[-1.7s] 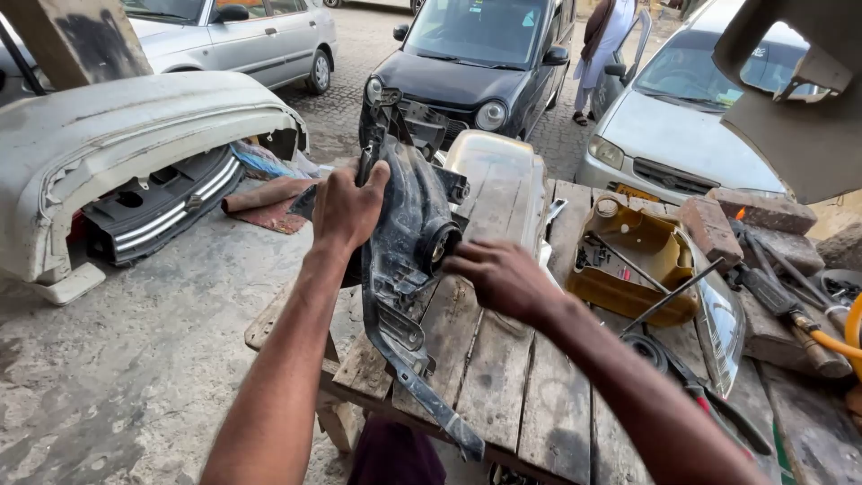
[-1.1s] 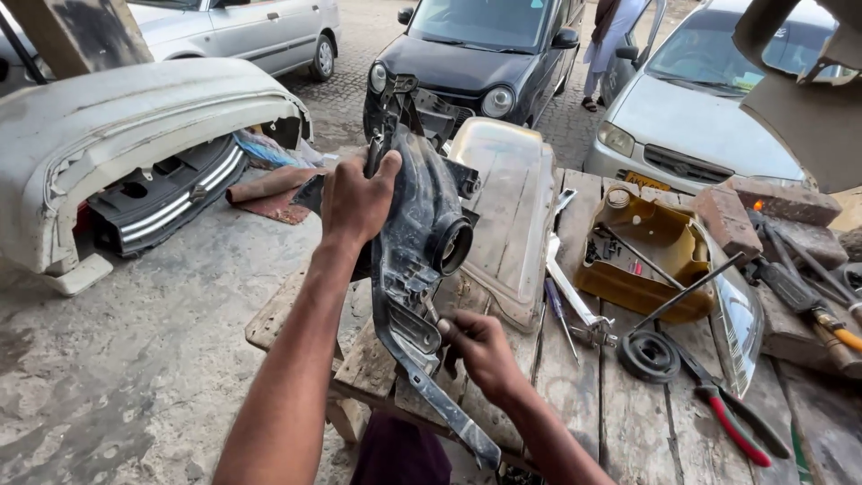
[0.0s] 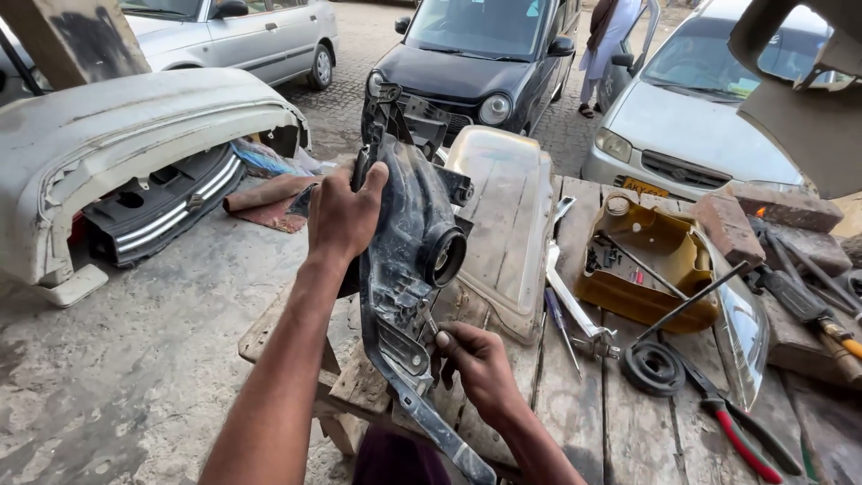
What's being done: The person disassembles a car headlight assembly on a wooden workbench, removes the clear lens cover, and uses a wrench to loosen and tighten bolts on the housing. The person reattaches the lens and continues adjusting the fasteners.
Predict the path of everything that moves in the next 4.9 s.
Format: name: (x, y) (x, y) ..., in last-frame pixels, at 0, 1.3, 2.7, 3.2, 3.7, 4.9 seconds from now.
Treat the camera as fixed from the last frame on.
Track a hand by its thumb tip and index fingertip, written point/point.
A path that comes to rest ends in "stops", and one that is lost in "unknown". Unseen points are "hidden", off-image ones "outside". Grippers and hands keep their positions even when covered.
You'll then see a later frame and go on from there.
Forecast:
small steel wrench: (432, 325) (435, 315) (432, 318) (427, 332) hidden (446, 299)
right hand: (434, 337)/(424, 346) (448, 321)/(434, 318) (444, 328)/(437, 343) (429, 344)/(435, 365) (467, 265)/(450, 276) (476, 301)/(457, 307)

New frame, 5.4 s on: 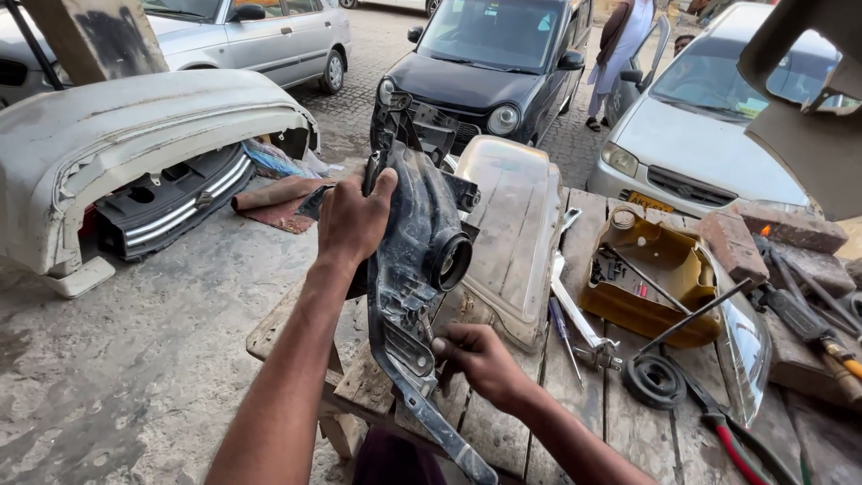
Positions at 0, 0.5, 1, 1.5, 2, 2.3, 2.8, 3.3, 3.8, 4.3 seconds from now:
small steel wrench: (431, 333) (440, 295) (439, 322) (448, 298) (440, 321) (433, 337) (457, 302) (435, 334) (454, 304) (430, 338)
right hand: (432, 346)/(433, 363) (495, 287)/(447, 278) (452, 333)/(441, 336) (493, 296)/(454, 299) (453, 331)/(440, 340) (434, 351)/(432, 367) (502, 295)/(462, 299) (438, 348)/(440, 365) (489, 311)/(469, 315) (434, 352)/(426, 359)

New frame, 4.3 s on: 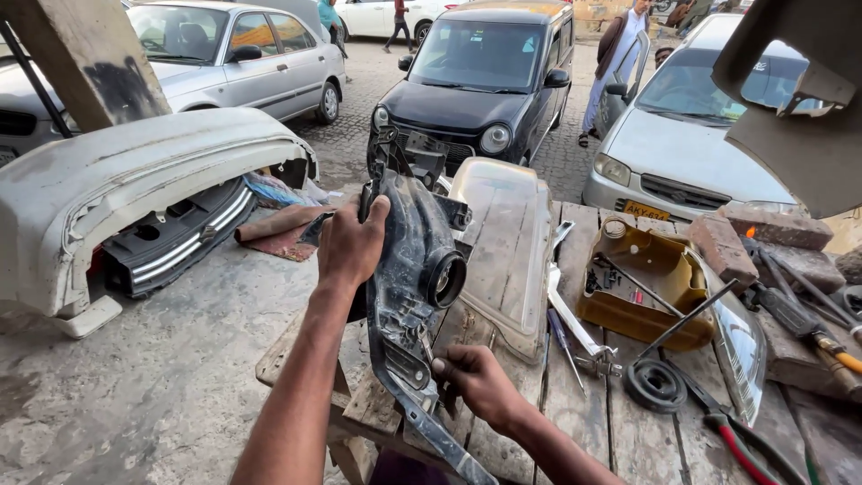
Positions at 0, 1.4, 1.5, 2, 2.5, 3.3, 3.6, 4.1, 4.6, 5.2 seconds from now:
small steel wrench: (430, 352) (448, 315) (450, 312) (438, 349) (441, 335) (447, 314) (456, 318) (434, 348) (433, 351) (454, 324)
right hand: (435, 365)/(427, 372) (470, 295)/(439, 284) (484, 305)/(455, 307) (439, 363)/(439, 381) (467, 293)/(466, 300) (500, 306)/(453, 299) (486, 319)/(472, 326) (437, 365)/(441, 384) (434, 366)/(432, 381) (490, 338)/(463, 331)

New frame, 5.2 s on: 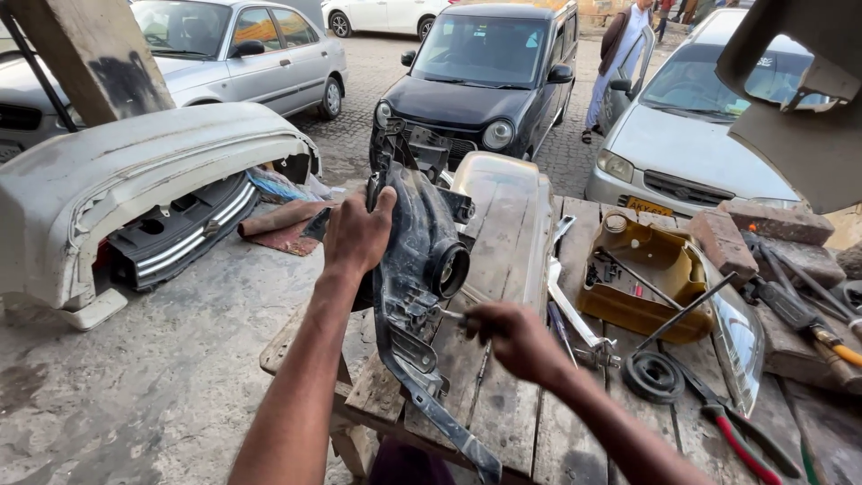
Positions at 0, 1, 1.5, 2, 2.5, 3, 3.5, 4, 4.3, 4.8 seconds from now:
black headlight housing with chrome reflector: (418, 264) (425, 307) (433, 337) (431, 330) (416, 330) (422, 329) (366, 271) stops
small steel wrench: (453, 315) hidden hidden (419, 232) hidden hidden hidden hidden hidden hidden
left hand: (398, 190)/(386, 210) (398, 200)/(390, 223) (396, 252)/(390, 248) (394, 249)/(386, 244) (403, 246)/(400, 254) (443, 337)/(426, 336) (404, 352)/(404, 353) (412, 354)/(413, 335) (426, 356)/(418, 331) (390, 209)/(380, 260)
right hand: (488, 329)/(461, 323) (493, 316)/(491, 318) (553, 326)/(522, 319) (446, 243)/(433, 224) (417, 263)/(429, 246) (445, 274)/(439, 245) (427, 278)/(418, 223) (441, 264)/(437, 213) (448, 270)/(434, 217) (438, 271)/(435, 226)

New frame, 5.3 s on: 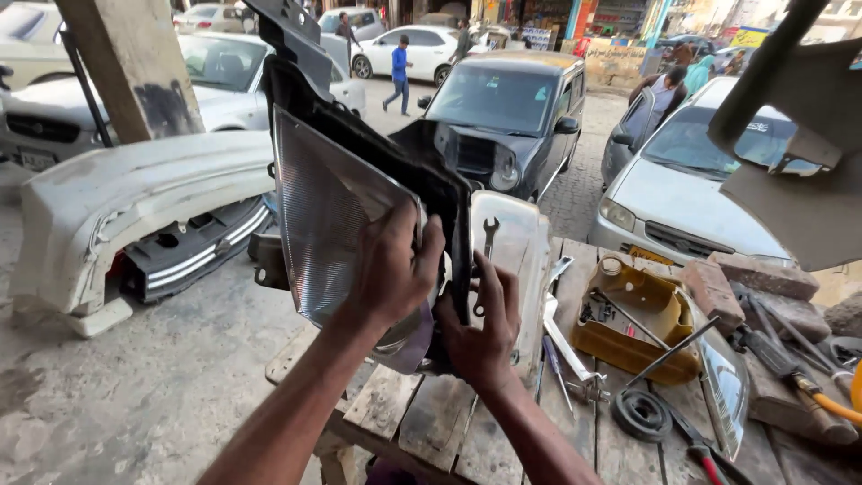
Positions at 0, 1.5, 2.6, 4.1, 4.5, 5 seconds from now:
black headlight housing with chrome reflector: (370, 216) (387, 232) (260, 300) (387, 369) (380, 296) (388, 288)
small steel wrench: (485, 264) (485, 264) (467, 318) hidden hidden hidden
left hand: (434, 215)/(421, 244) (416, 179)/(303, 94) (141, 335)/(73, 244) (313, 270)/(320, 274) (312, 274)/(307, 244) (305, 285)/(311, 240)
right hand: (454, 281)/(477, 250) (436, 314)/(469, 270) (474, 336)/(459, 308) (416, 310)/(440, 300) (474, 256)/(469, 257) (475, 273)/(465, 279)

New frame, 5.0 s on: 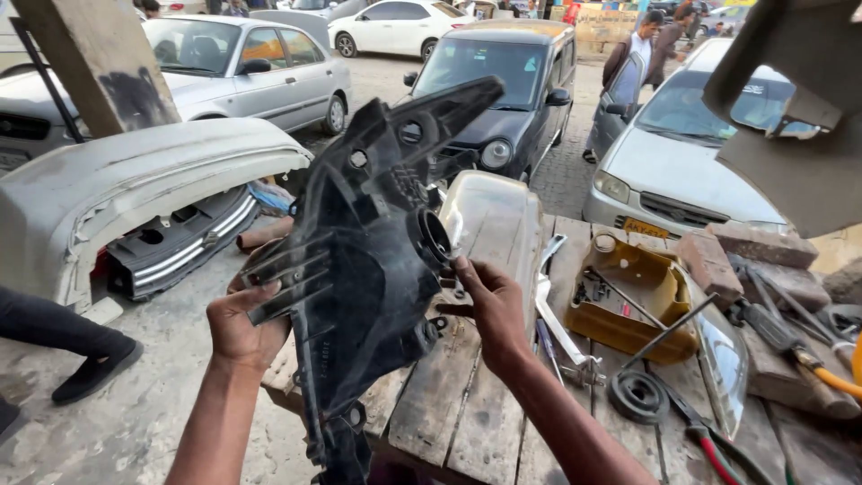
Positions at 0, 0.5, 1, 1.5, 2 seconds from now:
black headlight housing with chrome reflector: (366, 276) (375, 273) (385, 268) (371, 267) (377, 256)
small steel wrench: hidden (464, 301) (470, 300) (475, 311) (425, 362)
left hand: (277, 278)/(281, 230) (345, 221)/(299, 194) (392, 173)/(344, 173) (394, 158)/(352, 181) (389, 169)/(349, 177)
right hand: (458, 256)/(449, 262) (453, 263)/(457, 282) (457, 263)/(462, 283) (469, 320)/(473, 310) (428, 385)/(427, 365)

